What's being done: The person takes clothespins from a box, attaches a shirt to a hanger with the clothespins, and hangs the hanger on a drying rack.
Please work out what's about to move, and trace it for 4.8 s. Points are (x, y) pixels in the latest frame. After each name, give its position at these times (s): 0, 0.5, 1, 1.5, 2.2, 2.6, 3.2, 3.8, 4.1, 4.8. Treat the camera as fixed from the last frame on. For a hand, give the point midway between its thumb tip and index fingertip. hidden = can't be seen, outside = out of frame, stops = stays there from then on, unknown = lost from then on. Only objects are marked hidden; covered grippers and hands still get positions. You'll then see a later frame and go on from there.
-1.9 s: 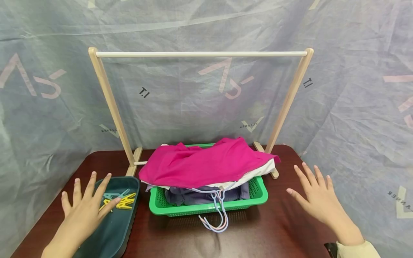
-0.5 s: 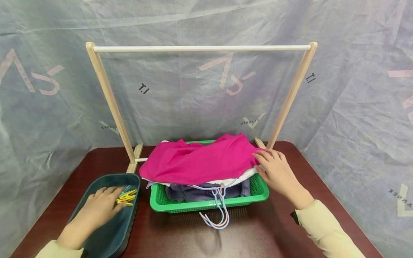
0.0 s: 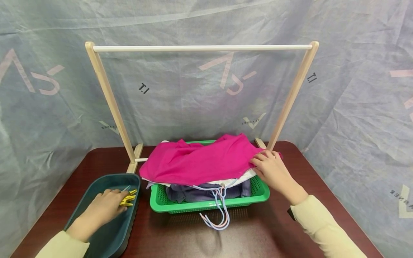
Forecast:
magenta T-shirt: (206, 161) (206, 160) (207, 161) (207, 160) (206, 161) (207, 160) (205, 157) (203, 153) stops
light blue wire hanger: (221, 188) (221, 188) (222, 188) (222, 188) (222, 188) (221, 186) (220, 171) (217, 149) (214, 141) (212, 129)
yellow clothespin: (127, 202) (127, 202) hidden hidden hidden hidden hidden hidden (117, 183) (132, 158)
left hand: (128, 204) (128, 208) (129, 206) (128, 206) (128, 206) (127, 206) (128, 201) (121, 191) (118, 181) (132, 162)
right hand: (252, 166) (250, 165) (249, 164) (250, 164) (250, 163) (250, 161) (251, 156) (251, 151) (250, 148) (248, 145)

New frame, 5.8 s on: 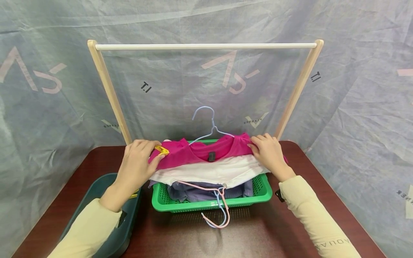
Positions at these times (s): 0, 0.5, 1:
yellow clothespin: (162, 150) (167, 150) (170, 149)

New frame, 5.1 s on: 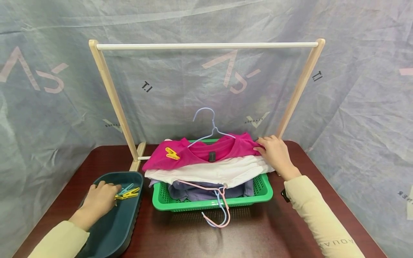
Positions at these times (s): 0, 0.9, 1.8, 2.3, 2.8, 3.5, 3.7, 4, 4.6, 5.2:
yellow clothespin: (118, 199) hidden hidden hidden (123, 193) (123, 182) (127, 177) (134, 165) (152, 148) (170, 138)
left hand: (118, 197) (120, 198) (122, 198) (124, 198) (123, 196) (127, 184) (129, 176) (135, 165) (152, 149) (171, 140)

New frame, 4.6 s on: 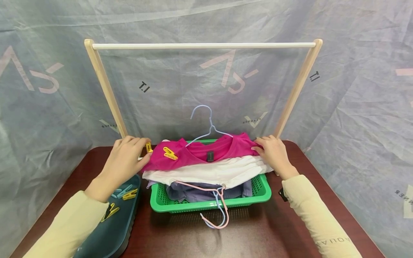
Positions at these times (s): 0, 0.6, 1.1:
yellow clothespin: (149, 148) (168, 137) (189, 142)
left hand: (150, 149) (168, 139) (191, 143)

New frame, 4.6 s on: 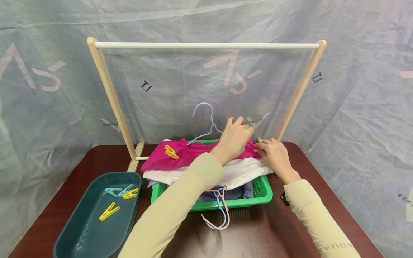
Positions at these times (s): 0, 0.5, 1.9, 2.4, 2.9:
magenta T-shirt: (201, 149) (201, 149) (199, 152) (195, 152) (219, 151)
left hand: (248, 136) (248, 138) (247, 138) (240, 143) (217, 144)

